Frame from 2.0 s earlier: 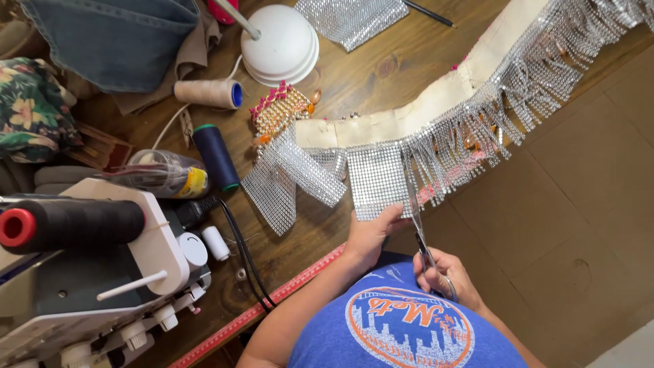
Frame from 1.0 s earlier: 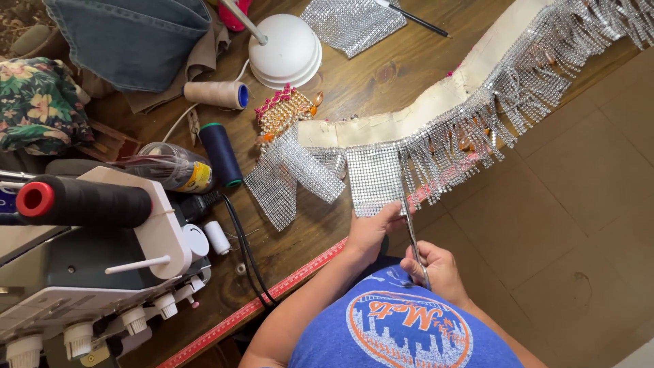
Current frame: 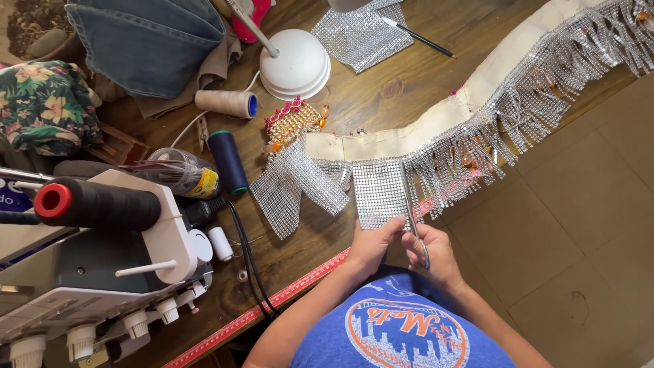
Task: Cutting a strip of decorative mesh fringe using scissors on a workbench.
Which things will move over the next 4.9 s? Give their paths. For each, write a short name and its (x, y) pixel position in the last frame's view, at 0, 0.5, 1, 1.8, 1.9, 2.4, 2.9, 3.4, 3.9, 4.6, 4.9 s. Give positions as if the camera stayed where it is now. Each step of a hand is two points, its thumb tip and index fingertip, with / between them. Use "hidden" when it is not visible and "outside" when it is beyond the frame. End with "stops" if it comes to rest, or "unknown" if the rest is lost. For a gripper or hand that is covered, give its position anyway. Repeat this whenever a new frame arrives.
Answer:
metal scissors: (413, 226) (412, 218) (420, 238) (410, 252) (411, 249) (411, 252) (412, 248) (409, 235) (409, 228) (410, 232) (412, 258)
cream band with silver mesh fringe: (463, 136) (461, 134) (460, 133) (449, 136) stops
left hand: (410, 220)/(398, 209) (410, 217)/(399, 210) (396, 214)/(395, 212) (402, 214)/(398, 216) (399, 215)/(393, 218) (403, 217)/(400, 218) (403, 216)/(400, 218) (400, 219)/(395, 226) (401, 219)/(397, 225) (393, 217)/(394, 223) (396, 219)/(398, 228)
right hand: (397, 233)/(403, 249) (398, 221)/(401, 237) (422, 265)/(413, 266) (402, 279)/(399, 278) (403, 275)/(400, 278) (398, 273)/(399, 280) (395, 267)/(399, 276) (395, 244)/(398, 258) (394, 237)/(397, 246) (408, 247)/(403, 258) (413, 290)/(408, 288)

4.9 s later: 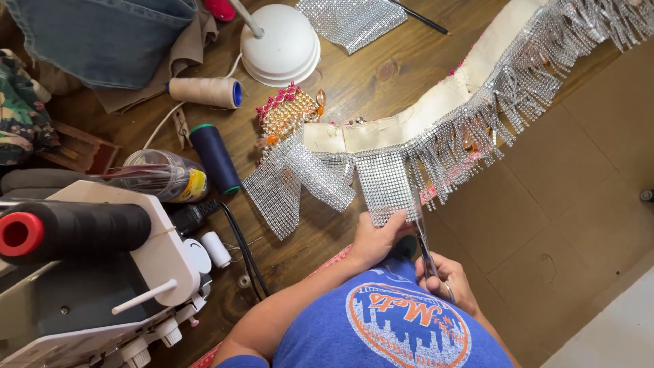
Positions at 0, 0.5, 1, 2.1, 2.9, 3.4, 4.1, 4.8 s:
metal scissors: (424, 248) (422, 249) (420, 245) (417, 229) (416, 222) (425, 247) stops
right hand: (431, 282)/(420, 279) (422, 277)/(415, 277) (413, 272)/(416, 280) (407, 238)/(413, 252) (402, 232)/(404, 239) (441, 284)/(421, 283) (421, 277)/(414, 280) (409, 276)/(421, 284)

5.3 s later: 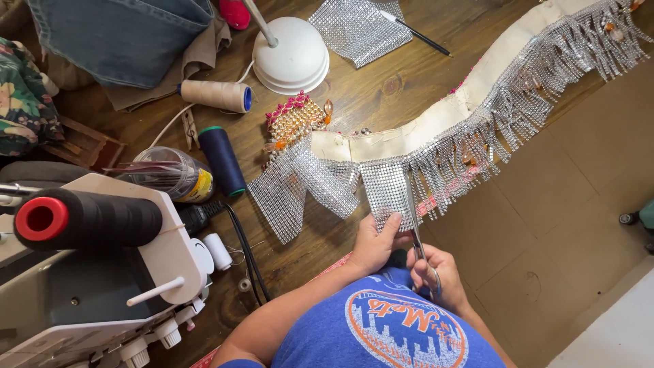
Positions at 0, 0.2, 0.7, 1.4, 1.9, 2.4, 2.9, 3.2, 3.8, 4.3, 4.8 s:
metal scissors: (418, 243) (418, 237) (418, 241) (415, 236) (446, 224) (467, 142) (452, 224) (443, 261) (429, 250) (426, 250) (426, 256)
cream band with silver mesh fringe: (462, 135) (462, 135) (460, 134) (466, 139) (466, 114) (485, 129) (459, 142) (464, 136) stops
left hand: (399, 214)/(403, 215) (399, 215)/(403, 216) (397, 216)/(401, 214) (399, 217)/(405, 220) (415, 206)/(420, 197) (397, 216)/(400, 210) (405, 229)/(404, 237) (408, 222)/(406, 229) (409, 212)/(404, 217) stops
right hand: (419, 263)/(410, 267) (415, 253)/(412, 263) (407, 255)/(415, 267) (407, 247)/(394, 246) (443, 251)/(459, 247) (479, 179)/(503, 163) (485, 257)/(467, 260) (467, 290)/(451, 303) (430, 276)/(429, 280) (430, 283)/(424, 285) (422, 285)/(426, 292)

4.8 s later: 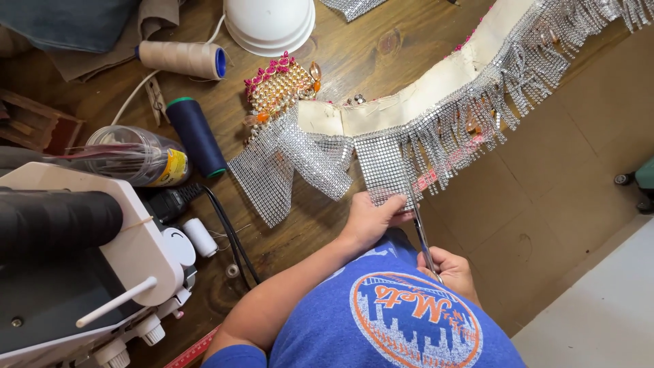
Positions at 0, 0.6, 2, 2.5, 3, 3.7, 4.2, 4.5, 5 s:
metal scissors: (423, 238) (414, 227) (410, 208) (419, 243) (417, 242) (416, 239) (415, 229) (414, 225) (413, 219)
right hand: (419, 269)/(423, 275) (398, 247)/(403, 254) (398, 232)/(403, 241) (428, 280)/(415, 279) (418, 275)/(412, 275) (406, 271)/(416, 278) (413, 255)/(410, 258) (405, 246)/(412, 255) (408, 236)/(402, 241)

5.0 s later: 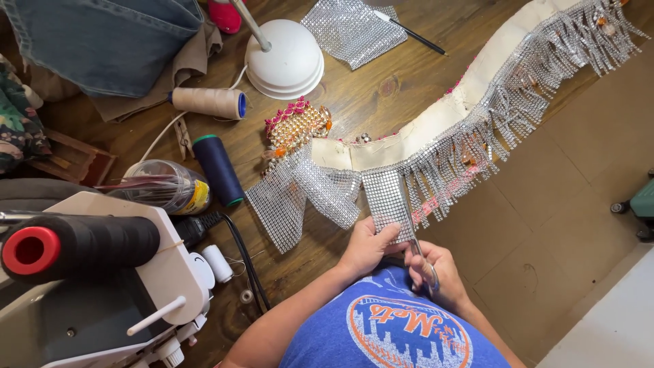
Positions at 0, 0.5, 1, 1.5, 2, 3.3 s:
metal scissors: (417, 243) (416, 238) (415, 235) (415, 239) (427, 265) (422, 266)
right hand: (413, 258)/(408, 265) (409, 245)/(406, 256) (406, 245)/(411, 260) (401, 250)/(408, 261) (443, 307)/(425, 306) (414, 296)/(426, 307)

